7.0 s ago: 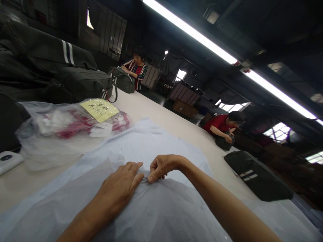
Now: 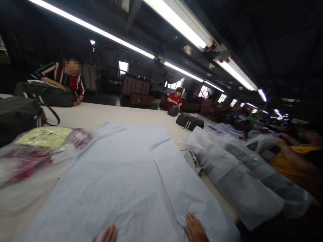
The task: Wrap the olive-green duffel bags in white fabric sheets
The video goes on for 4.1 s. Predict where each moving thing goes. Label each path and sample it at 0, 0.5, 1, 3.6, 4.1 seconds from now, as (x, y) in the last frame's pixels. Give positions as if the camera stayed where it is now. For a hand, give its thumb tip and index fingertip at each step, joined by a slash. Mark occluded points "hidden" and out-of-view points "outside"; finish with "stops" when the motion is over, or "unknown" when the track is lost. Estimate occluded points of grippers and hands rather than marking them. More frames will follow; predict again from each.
white fabric sheet: (126, 182) (131, 165) (136, 151) (127, 150) (128, 150)

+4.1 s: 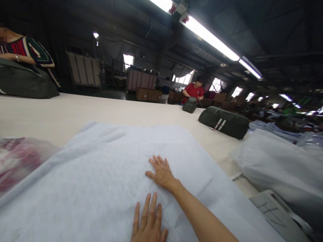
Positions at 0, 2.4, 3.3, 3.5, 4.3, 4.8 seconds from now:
white fabric sheet: (126, 182) (121, 193) stops
small piece of clear tape: hidden hidden (134, 146) (145, 147) (145, 147) (146, 154)
left hand: (156, 223)/(160, 205) (161, 225)/(161, 203) (167, 226)/(162, 202) (168, 227)/(162, 202) (164, 229)/(162, 202) (164, 221)/(159, 200)
right hand: (146, 172)/(150, 160) (265, 201)/(273, 217) (135, 146)/(134, 140) (141, 152)/(143, 146) (139, 154)/(144, 146) outside

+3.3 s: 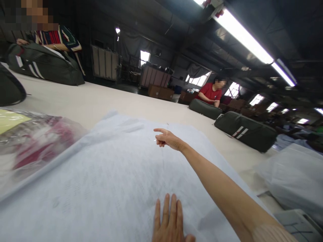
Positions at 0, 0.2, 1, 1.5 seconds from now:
small piece of clear tape: (155, 140) (164, 142) (164, 143) (168, 150)
right hand: (156, 140)/(155, 134) (159, 148)/(160, 141) (157, 149)/(161, 142) outside

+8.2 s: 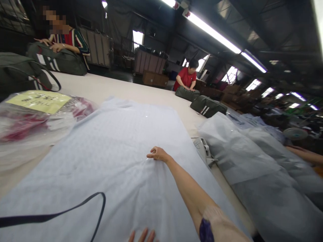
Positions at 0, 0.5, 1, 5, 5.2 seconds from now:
white fabric sheet: (129, 171) (129, 171) (140, 169) (142, 203) (135, 208)
right hand: (148, 157)/(151, 153) (179, 211)/(179, 190) (142, 214)/(146, 189) (214, 173)/(213, 175) (190, 239)/(184, 227)

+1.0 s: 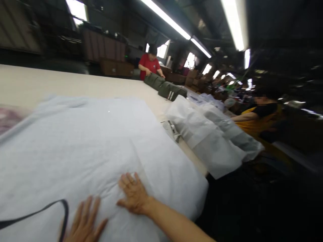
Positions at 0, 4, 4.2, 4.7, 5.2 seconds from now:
white fabric sheet: (98, 168) (110, 198) (102, 205) (84, 229) (73, 237)
small piece of clear tape: hidden hidden (151, 200) (129, 225) hidden
right hand: (114, 207)/(116, 183) (176, 146)/(176, 148) (157, 201)/(153, 196) (130, 227)/(131, 220) (130, 228)/(135, 212)

